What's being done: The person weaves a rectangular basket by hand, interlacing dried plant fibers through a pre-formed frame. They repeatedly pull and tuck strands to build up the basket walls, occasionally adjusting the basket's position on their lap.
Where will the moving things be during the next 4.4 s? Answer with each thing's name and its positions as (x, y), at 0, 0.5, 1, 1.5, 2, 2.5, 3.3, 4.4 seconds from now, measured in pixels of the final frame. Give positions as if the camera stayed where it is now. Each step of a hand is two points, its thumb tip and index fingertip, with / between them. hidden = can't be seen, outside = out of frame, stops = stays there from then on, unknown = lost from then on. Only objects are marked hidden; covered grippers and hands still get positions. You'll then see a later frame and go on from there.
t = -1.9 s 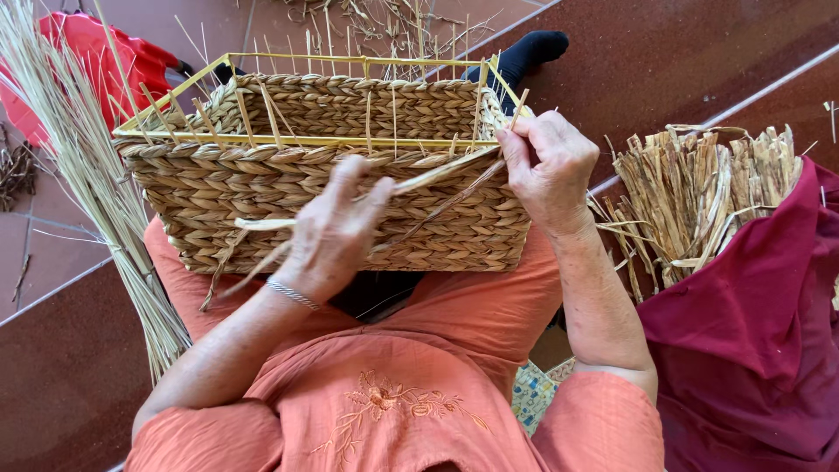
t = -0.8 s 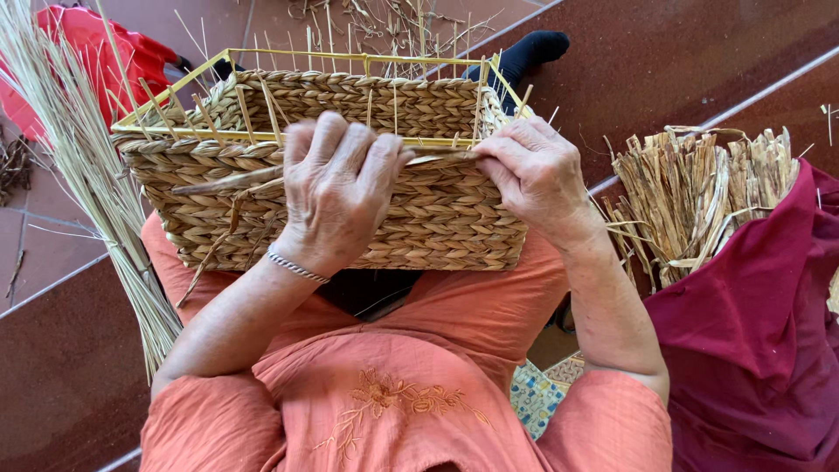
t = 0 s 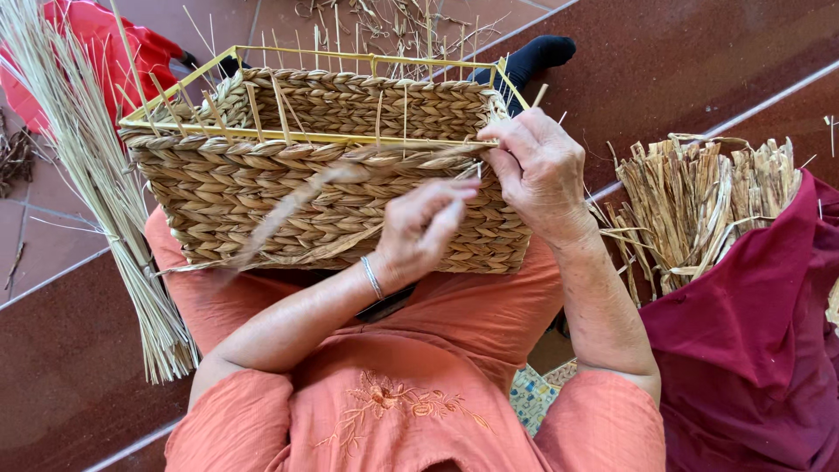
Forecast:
rectangular woven basket with yellow frame: (328, 168) (334, 167) (342, 168) (353, 172) (357, 168) (360, 158) (360, 157) (364, 177)
dried fiber weaving strand: (334, 174) (334, 159) (335, 211) (340, 228) (339, 181) (343, 180) (373, 183) (349, 204)
left hand: (458, 204)/(471, 188) (407, 164)/(424, 134) (399, 183)/(401, 171) (435, 197)/(441, 180) (446, 198)/(457, 173) (476, 238)/(495, 212) (483, 187)/(490, 169) (443, 199)/(449, 180)
right hand: (485, 149)/(487, 142) (485, 141)/(497, 143) (496, 139)/(515, 136) (504, 177)/(499, 157) (500, 158)/(502, 145) (506, 140)/(512, 133) (491, 137)/(494, 126) (488, 155)/(492, 152)

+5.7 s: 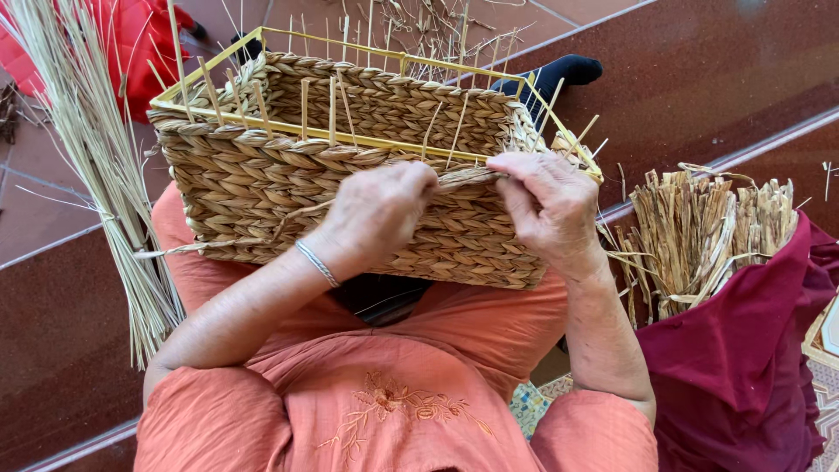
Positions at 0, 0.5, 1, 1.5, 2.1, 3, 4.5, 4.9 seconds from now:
rectangular woven basket with yellow frame: (364, 165) (364, 165) (363, 163) (361, 164) (311, 173) (296, 172) (322, 162) (343, 162)
dried fiber weaving strand: (321, 207) (311, 211) (306, 248) (355, 225) (319, 235) (273, 242) (282, 230) (282, 230)
left hand: (423, 192)/(423, 188) (446, 182)/(455, 143) (438, 195)/(462, 160) (395, 184)/(378, 184) (324, 195)/(310, 189) (351, 231)/(358, 218) unknown
right hand: (502, 176)/(498, 160) (490, 166)/(494, 152) (472, 163)/(470, 155) (471, 152)/(480, 158) (643, 237)/(645, 237) (575, 259)/(584, 258) (592, 285)/(600, 282) (460, 190)/(464, 175)

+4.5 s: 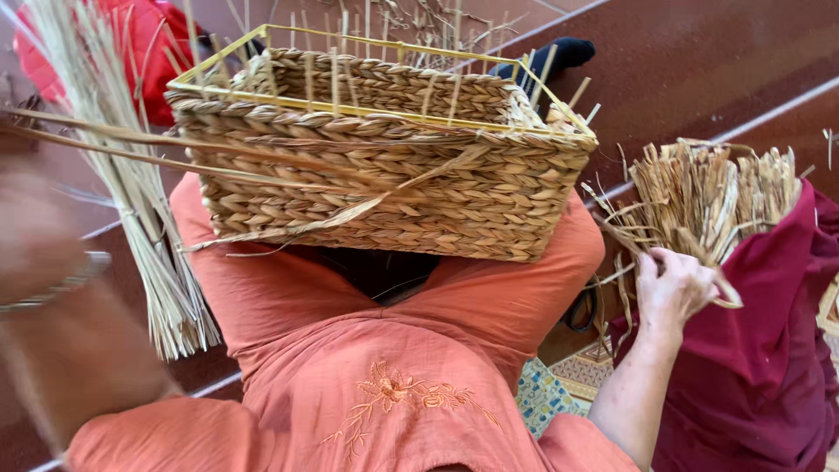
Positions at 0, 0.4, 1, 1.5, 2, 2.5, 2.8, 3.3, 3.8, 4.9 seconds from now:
rectangular woven basket with yellow frame: (374, 151) (393, 150) (384, 147) (383, 147) (384, 151) (383, 149) (386, 148) (385, 148) (387, 147) (343, 165)
dried fiber weaving strand: (354, 210) (354, 210) (334, 220) (337, 219) (335, 207) (327, 176) (353, 122) (353, 97) (311, 130) (330, 191)
pair of long dried fiber strips: hidden hidden (291, 143) (299, 138) (303, 146) (294, 143) (299, 145) (307, 149) (299, 156) hidden
right hand: (647, 255)/(656, 250) (530, 157)/(534, 143) (485, 135)/(496, 130) (489, 133)/(492, 131) (478, 113)/(465, 106) (467, 142)/(458, 124) (475, 124)/(483, 119) (473, 121)/(474, 114) (457, 136)/(460, 128) (617, 268)/(618, 256)

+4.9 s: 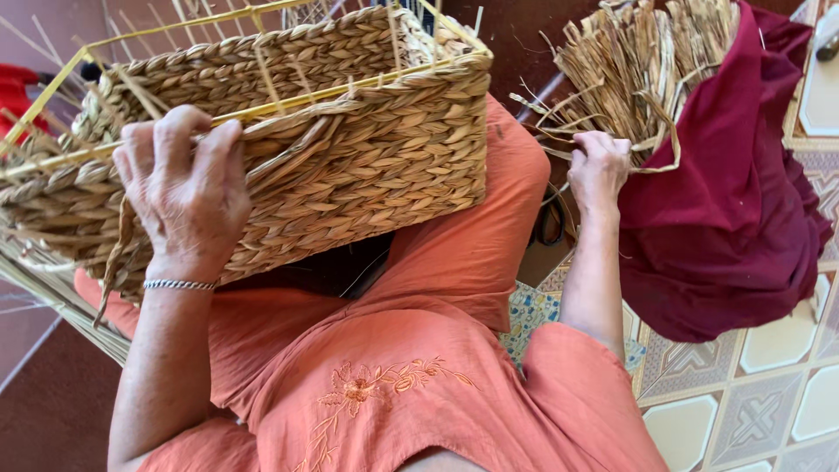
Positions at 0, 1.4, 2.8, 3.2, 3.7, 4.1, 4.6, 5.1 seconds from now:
rectangular woven basket with yellow frame: (256, 147) (233, 124) (210, 121) (235, 117) (221, 117) (228, 114) (234, 110) (226, 107)
dried fiber weaving strand: (243, 181) (145, 146) (102, 158) hidden hidden hidden hidden hidden
long tan dried fiber strip: (577, 139) outside (126, 163) (145, 151) (151, 168) (124, 148) (160, 182) (155, 158)
left hand: (234, 143)/(234, 136) outside (245, 126)/(224, 80) (281, 77)/(256, 27) (291, 133)/(285, 121) (227, 99)/(224, 34) (272, 127)/(258, 92) (118, 161)/(116, 162)
right hand: (574, 148)/(571, 135) (319, 70)/(316, 48) (300, 87)/(286, 63) (309, 65)/(306, 53) (293, 69)/(280, 46) (291, 88)/(279, 69) (291, 51)/(296, 52) (282, 29)/(288, 30)

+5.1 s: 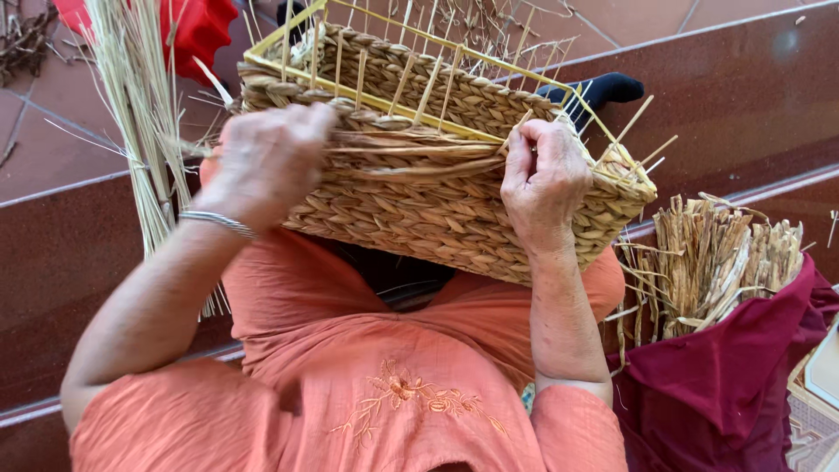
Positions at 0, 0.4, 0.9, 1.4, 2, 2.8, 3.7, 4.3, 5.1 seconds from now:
rectangular woven basket with yellow frame: (435, 151) (431, 150) (430, 155) (434, 152) (437, 151) (442, 136) (437, 144) (445, 140) (447, 133)
long tan dried fiber strip: (354, 151) (311, 126) (343, 127) (290, 160) (330, 153) (477, 171) (480, 155) (491, 154) (474, 141)
left hand: (313, 130)/(312, 129) (150, 123)/(98, 36) (353, 176)/(359, 151) (310, 226)/(298, 216) (245, 127)/(243, 124) (455, 193)/(481, 159) (426, 18)/(428, 14) (464, 157)/(483, 162) (405, 67)/(397, 44)
right hand: (516, 129)/(523, 135) (516, 120)/(521, 127) (502, 126)/(499, 125) (499, 162)/(485, 139) (484, 168)/(479, 145) (491, 180)/(487, 165) (486, 188)/(478, 152) (484, 191)/(483, 152) (499, 174)/(514, 158)

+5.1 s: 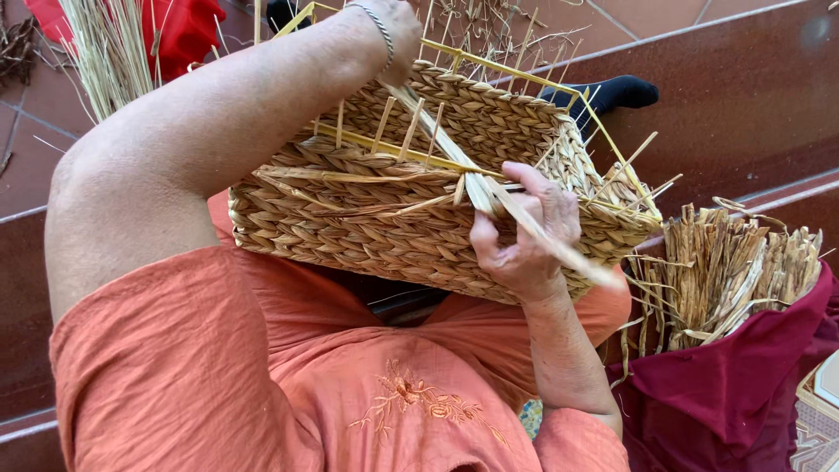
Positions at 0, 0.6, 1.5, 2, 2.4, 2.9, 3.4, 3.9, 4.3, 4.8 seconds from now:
rectangular woven basket with yellow frame: (433, 164) (433, 170) (431, 178) (433, 177) (434, 175) (435, 173) (437, 175) (441, 179) (441, 180) (432, 180)
long tan dried fiber strip: (465, 164) (417, 140) (452, 172) (431, 154) (390, 133) (367, 132) (387, 134) (456, 122) (406, 173) (336, 229)
left hand: (393, 79)/(384, 53) (442, 143)/(444, 129) (457, 168)/(453, 158) (416, 155)/(405, 144) (375, 127)/(369, 116) (353, 148)/(366, 132) (353, 128)/(335, 125) (449, 74)/(436, 85) (394, 221)/(373, 228) (254, 272)/(201, 273)
right hand: (490, 206)/(505, 192) (486, 188)/(498, 185) (535, 206)/(560, 188) (499, 137)/(517, 141) (497, 129)/(514, 126) (499, 127)/(515, 120) (497, 128)/(510, 120) (490, 132)/(500, 124) (494, 132)/(501, 136) (496, 131)/(516, 112)

